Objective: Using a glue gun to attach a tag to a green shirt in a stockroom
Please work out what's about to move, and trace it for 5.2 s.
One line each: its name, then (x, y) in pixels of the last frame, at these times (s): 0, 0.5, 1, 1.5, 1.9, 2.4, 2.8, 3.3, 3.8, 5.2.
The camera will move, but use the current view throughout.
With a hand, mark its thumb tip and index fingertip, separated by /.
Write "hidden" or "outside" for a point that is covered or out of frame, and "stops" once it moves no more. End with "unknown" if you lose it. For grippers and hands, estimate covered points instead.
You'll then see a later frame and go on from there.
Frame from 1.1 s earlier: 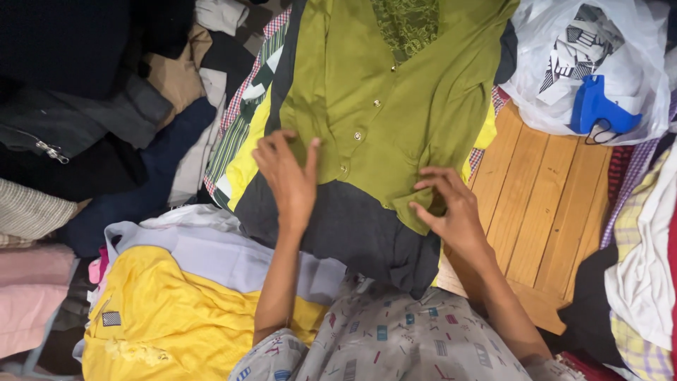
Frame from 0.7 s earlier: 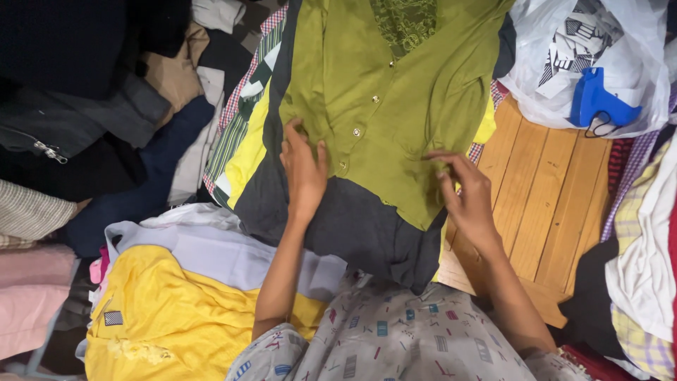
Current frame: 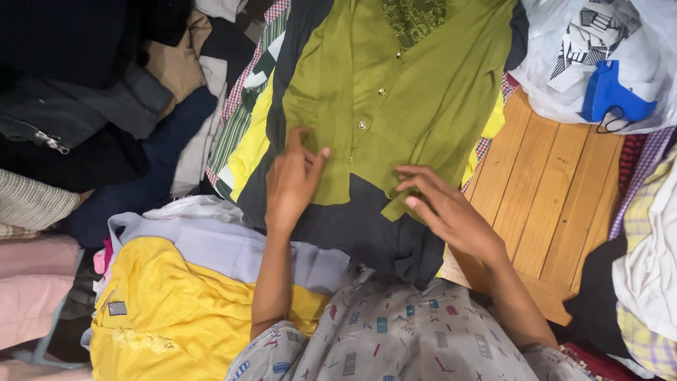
olive green buttoned cardigan: (399, 83) (398, 82) (396, 81) (394, 81) (384, 94) (387, 92) (386, 93) (384, 96) (381, 87) (391, 75)
left hand: (323, 150)/(308, 131) (298, 112)/(283, 107) (278, 92)/(274, 97) (270, 101)/(261, 101) (280, 119)/(270, 116) (337, 57)/(338, 29) (345, 32)/(351, 1) (316, 8)/outside outside (423, 106)/(421, 113)
right hand: (407, 201)/(395, 191) (450, 168)/(473, 155) (456, 156)/(464, 164) (490, 162)/(488, 162) (459, 170)/(464, 169) (467, 117)/(482, 109) (469, 55)/(482, 35) (481, 9)/outside (483, 4)/outside (486, 41)/(468, 35)

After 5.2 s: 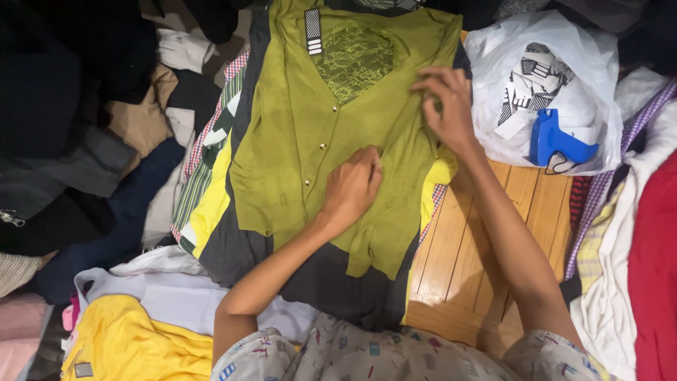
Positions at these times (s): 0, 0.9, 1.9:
left hand: (374, 166)/(372, 172) (363, 229)/(372, 208) (385, 193)/(378, 174)
right hand: (432, 99)/(415, 93) (417, 78)/(411, 88) (407, 145)/(412, 115)

